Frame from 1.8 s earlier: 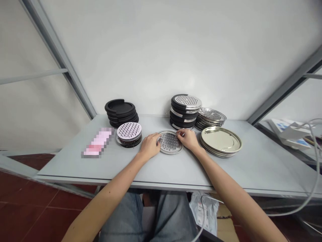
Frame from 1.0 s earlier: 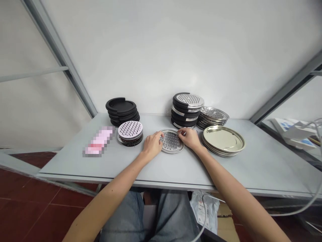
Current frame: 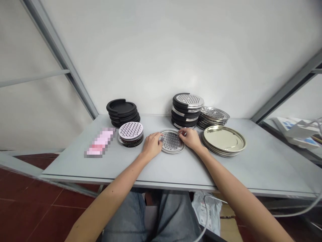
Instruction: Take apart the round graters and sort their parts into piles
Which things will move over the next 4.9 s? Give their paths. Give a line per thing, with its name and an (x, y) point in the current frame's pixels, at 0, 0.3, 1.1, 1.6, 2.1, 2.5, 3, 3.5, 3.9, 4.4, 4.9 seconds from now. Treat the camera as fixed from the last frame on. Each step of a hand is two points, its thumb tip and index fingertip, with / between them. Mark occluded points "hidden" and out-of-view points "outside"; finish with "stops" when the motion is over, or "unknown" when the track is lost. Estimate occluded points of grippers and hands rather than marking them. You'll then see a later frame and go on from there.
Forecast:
left hand: (159, 141)/(164, 136) (158, 142)/(164, 135) (158, 140)/(162, 132) (159, 142)/(165, 134) (160, 141)/(166, 135) (161, 142)/(167, 135) (172, 153)/(168, 133) stops
right hand: (181, 134)/(178, 133) (180, 135)/(178, 133) (178, 133)/(176, 132) (175, 137)/(173, 137) (176, 138)/(174, 138) (177, 139)/(175, 140) (178, 138)/(176, 140) (177, 137)/(176, 139) stops

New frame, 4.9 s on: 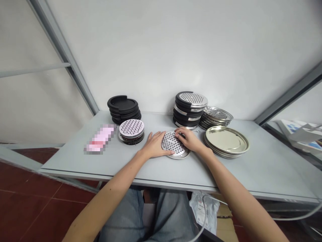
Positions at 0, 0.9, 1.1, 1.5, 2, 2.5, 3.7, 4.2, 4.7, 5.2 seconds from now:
small perforated steel disc: (173, 143) (176, 134) (171, 132) (170, 134) (136, 120) (133, 123) (131, 126) stops
round steel base tray: (177, 149) (177, 149) (177, 149) (177, 149) (177, 149) (177, 149) (175, 145) (174, 148) (233, 134) hidden
left hand: (174, 154)/(167, 132) (174, 150)/(167, 124) (174, 150)/(165, 121) (174, 149)/(162, 119) (147, 127)/(128, 110) (143, 129)/(126, 116) (167, 133)/(169, 129) (159, 131)/(161, 133) stops
right hand: (176, 135)/(175, 137) (185, 125)/(186, 122) (183, 128)/(182, 122) (182, 128)/(179, 123) (182, 126)/(180, 125) (180, 128)/(178, 128) (181, 131)/(179, 130) (182, 134)/(178, 132) (250, 125)/(251, 122) unknown

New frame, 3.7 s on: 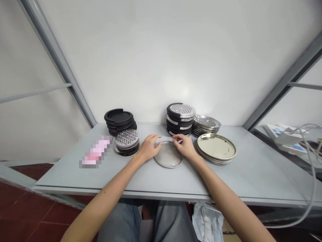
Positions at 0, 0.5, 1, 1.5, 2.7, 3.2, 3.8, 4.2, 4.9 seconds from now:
round steel base tray: (168, 154) (166, 157) (219, 141) hidden (215, 145) stops
black round grater holder: (176, 111) (176, 111) (176, 111) (176, 111) (176, 111) (180, 106) (161, 140) (161, 140) (163, 143)
round steel grater: (183, 110) (183, 110) (183, 110) (183, 110) (179, 109) (182, 106) (162, 135) (164, 138) (167, 140)
left hand: (160, 143)/(162, 139) (153, 142)/(155, 143) (153, 143)/(155, 144) (152, 143)/(155, 143) (158, 152)/(160, 144) (157, 147)/(160, 143) (158, 146)/(157, 135) (157, 145)/(158, 138) (158, 147)/(162, 140)
right hand: (173, 140)/(172, 139) (175, 143)/(171, 141) (234, 132)/(235, 129) unknown

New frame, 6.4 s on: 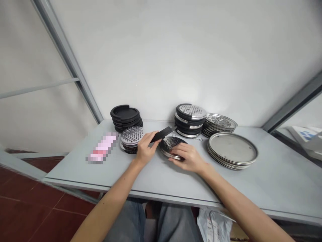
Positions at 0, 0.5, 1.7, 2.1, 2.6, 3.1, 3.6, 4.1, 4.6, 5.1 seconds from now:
black round grater holder: (160, 135) (167, 139) (173, 139) (171, 138) (172, 126) (136, 105) (130, 113) (127, 112) stops
left hand: (159, 140)/(160, 132) (165, 145)/(166, 136) (162, 143)/(165, 135) (165, 146)/(171, 139) (145, 128)/(146, 119) (114, 111)/(114, 107) (115, 113)/(116, 109) stops
right hand: (171, 159)/(170, 155) (176, 152)/(175, 148) (185, 142)/(183, 134) (177, 148)/(174, 139) (184, 136)/(180, 129) (148, 112)/(145, 107) (148, 116)/(142, 111) (131, 119)/(136, 106) (127, 118)/(132, 105) (131, 118)/(132, 114)

